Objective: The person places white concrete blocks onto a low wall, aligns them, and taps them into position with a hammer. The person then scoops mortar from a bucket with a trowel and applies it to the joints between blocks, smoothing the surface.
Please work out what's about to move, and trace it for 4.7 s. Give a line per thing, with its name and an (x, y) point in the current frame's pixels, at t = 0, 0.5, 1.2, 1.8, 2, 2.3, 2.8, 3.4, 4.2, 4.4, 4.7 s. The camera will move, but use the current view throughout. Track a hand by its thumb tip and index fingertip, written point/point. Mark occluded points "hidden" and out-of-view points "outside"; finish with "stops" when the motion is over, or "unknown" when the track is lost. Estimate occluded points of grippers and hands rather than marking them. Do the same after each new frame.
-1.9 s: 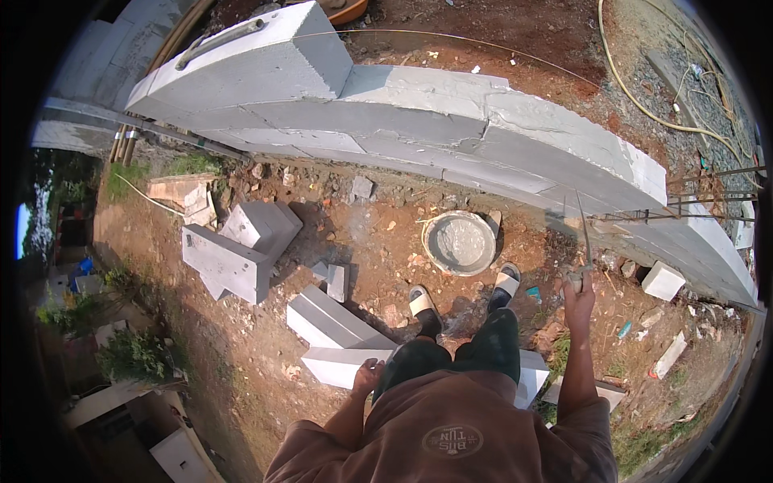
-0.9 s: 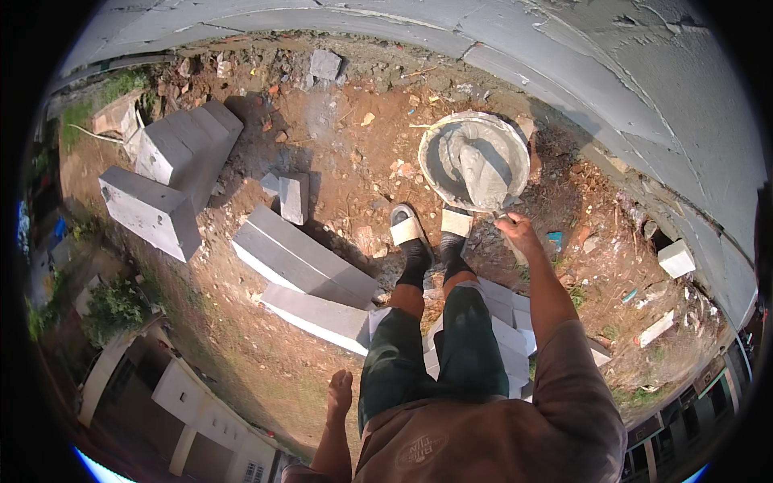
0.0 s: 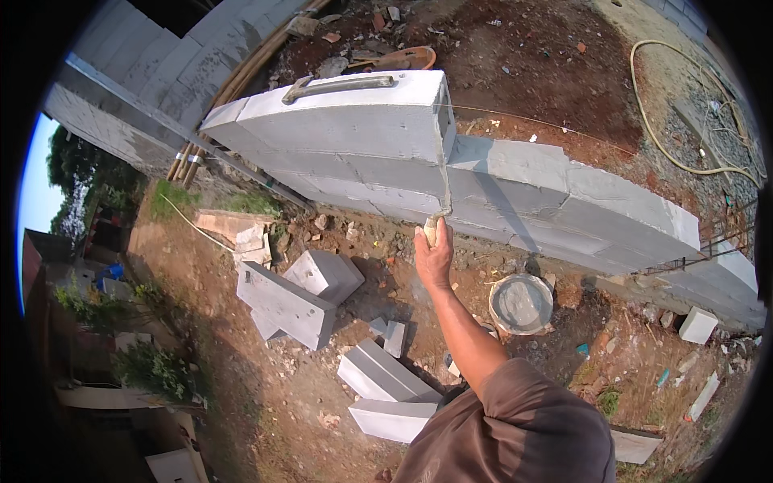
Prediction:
mortar trowel with pale wooden handle: (443, 181) (454, 200) (478, 234) (521, 313) (526, 318) (521, 294) (437, 149) (444, 154) (447, 202) (465, 181) (459, 154)
left hand: (385, 457)/(386, 461) (389, 450)/(391, 452) (408, 443)/(405, 445) (420, 459)/(415, 463) (419, 456)/(414, 460) (414, 444)/(408, 445) (395, 457)/(399, 462) (387, 439)/(391, 443) (396, 453)/(398, 459) (395, 447)/(397, 452) (391, 437)/(395, 439)
right hand: (419, 227)/(439, 212) (415, 244)/(441, 229) (472, 282)/(486, 269) (517, 324)/(527, 325) (531, 337)/(538, 335) (525, 318)/(523, 317) (391, 199)/(422, 185) (404, 186)/(431, 175) (403, 247)/(430, 235) (429, 209)/(445, 205) (421, 176)/(432, 175)

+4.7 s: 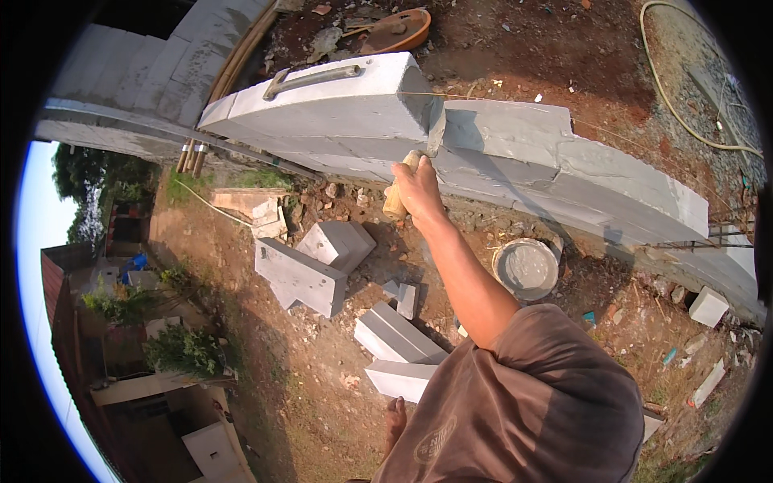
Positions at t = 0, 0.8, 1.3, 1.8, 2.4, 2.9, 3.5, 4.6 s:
mortar trowel with pale wooden handle: (432, 136) (422, 139) (424, 154) (407, 180) (509, 244) (548, 285) (546, 285) hidden
left hand: (399, 401)/(404, 403) (401, 416)/(405, 424) (395, 410)/(398, 417) (391, 411)/(395, 419) (390, 394)/(392, 399) (396, 362)/(396, 362) (446, 418)/(445, 412) (423, 396)/(442, 399)
right hand: (394, 164)/(408, 159) (368, 183)/(403, 169) (368, 195)/(402, 182) (367, 233)/(397, 212) (505, 285)/(517, 269) (540, 314)/(551, 314) (559, 304)/(566, 300) (417, 377)/(422, 354)

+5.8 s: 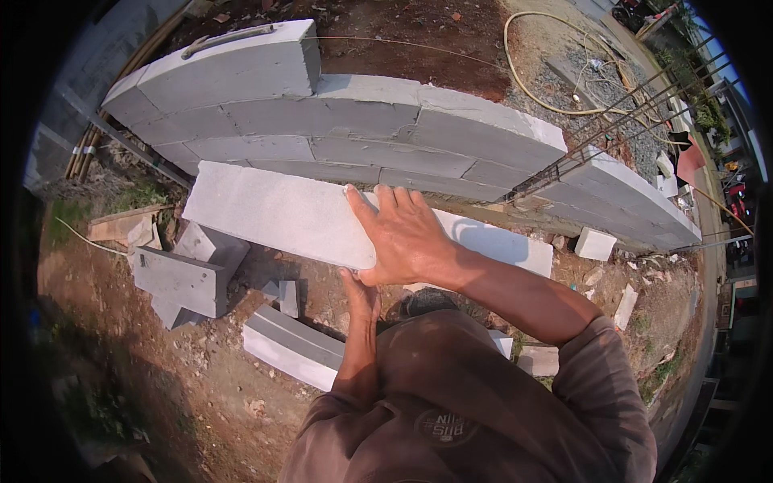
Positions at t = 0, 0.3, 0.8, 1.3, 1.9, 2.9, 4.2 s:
long white concrete block: (362, 229) (373, 238) (403, 96) outside (460, 3) (435, 60) (439, 55)
left hand: (340, 271)/(356, 251) (379, 273)/(381, 256) (398, 164)/(400, 152) (445, 5)/(392, 27) (448, 32)/(425, 64) (437, 94)/(426, 117) (326, 40)/(320, 42)
right hand: (374, 278)/(361, 195) (404, 285)/(405, 200) (478, 163)/(459, 62) outside (500, 6)/outside (463, 64)/(438, 31) (470, 74)/(443, 42)

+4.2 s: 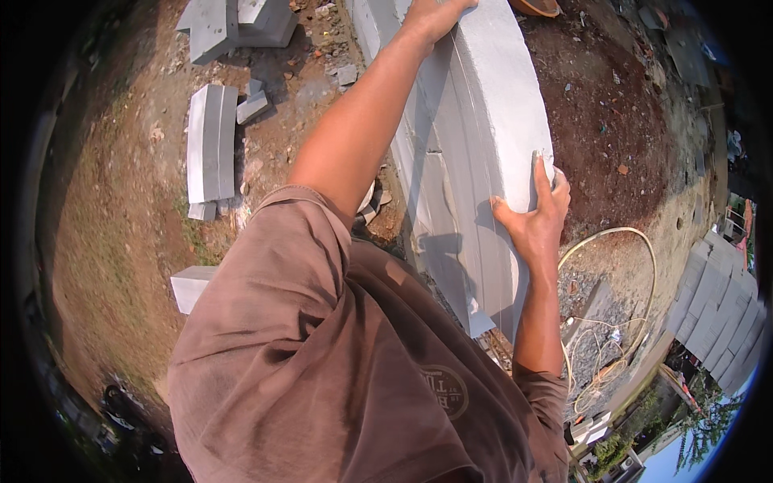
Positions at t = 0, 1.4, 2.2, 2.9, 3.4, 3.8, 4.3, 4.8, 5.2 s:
long white concrete block: (498, 157) (477, 173) (494, 181) (481, 133) (476, 115) (504, 171) (510, 184) (508, 176) (507, 178)
hatchet-style hammer with gray handle: outside outside outside outside outside (648, 112) (567, 206) hidden hidden
left hand: (469, 4)/(470, 2) outside outside outside/(416, 4) outside/(422, 9) (507, 40)/(498, 10) (474, 147)/(546, 146) stops
right hand: (498, 207)/(537, 158) (580, 253)/(605, 240) (527, 309)/(537, 308) outside outside (630, 130)/(628, 127) (555, 219)/(555, 207) (547, 225)/(546, 218) (543, 197)/(539, 188)

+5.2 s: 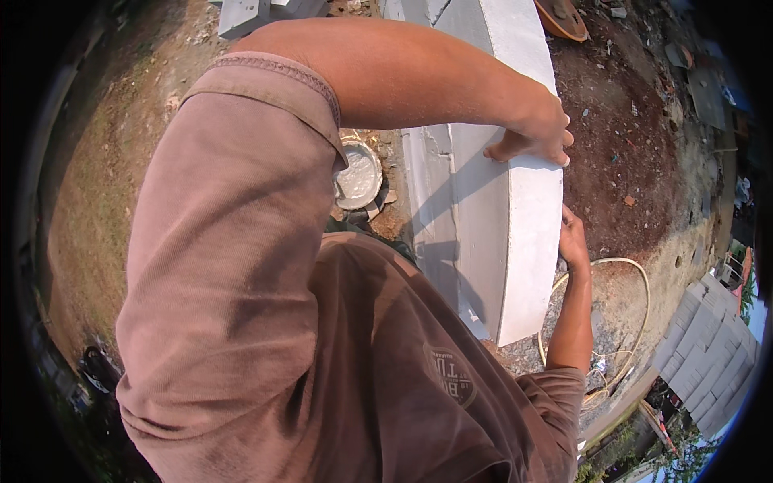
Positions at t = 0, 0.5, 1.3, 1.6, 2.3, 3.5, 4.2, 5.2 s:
long white concrete block: (517, 187) (516, 187) (521, 193) (516, 204) (500, 190) (504, 174) (507, 161) (510, 144)
hatchet-style hammer with gray handle: hidden hidden hidden (614, 272) (417, 354) (440, 343) (453, 346) (584, 191)
left hand: (488, 148)/(558, 159) (484, 148)/(556, 159) (481, 152)/(553, 159) (489, 179)/(561, 152) (534, 246)/(541, 203) (489, 242)/(552, 226) (480, 207)/(546, 230) (486, 215)/(549, 239)
right hand: (549, 212)/(546, 203) (545, 199)/(543, 186) (548, 237)/(550, 219) (587, 297)/(601, 287) (403, 354)/(390, 356) (457, 331)/(439, 334) (459, 332)/(450, 337) (579, 204)/(583, 192)

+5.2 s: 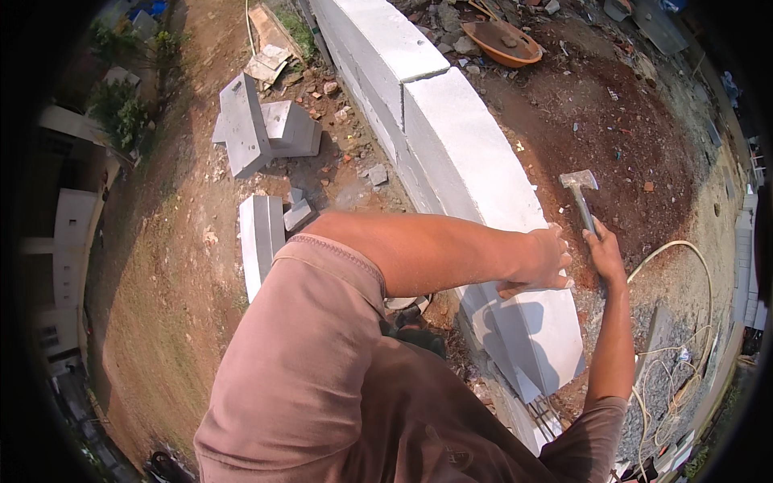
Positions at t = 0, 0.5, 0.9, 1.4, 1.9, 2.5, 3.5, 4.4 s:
long white concrete block: (501, 217) (488, 206) (490, 208) (500, 222) (497, 214) (511, 248) (504, 251) (501, 238)
hatchet-style hammer with gray handle: (587, 220) (566, 215) (548, 211) (558, 223) (558, 232) (674, 365) (500, 403) (504, 418)
left hand: (501, 289)/(566, 283) (502, 289)/(565, 282) (504, 284)/(565, 280) (501, 288)/(566, 283) (502, 288)/(562, 283) (556, 293)/(559, 251) (544, 293)/(552, 251) (542, 221)/(551, 171)
right hand: (588, 233)/(589, 218) (541, 225)/(533, 223) (550, 223)/(546, 212) (554, 245)/(551, 231) (551, 254)/(545, 239) (651, 377)/(661, 367) (513, 394)/(499, 399) (527, 411)/(518, 405)

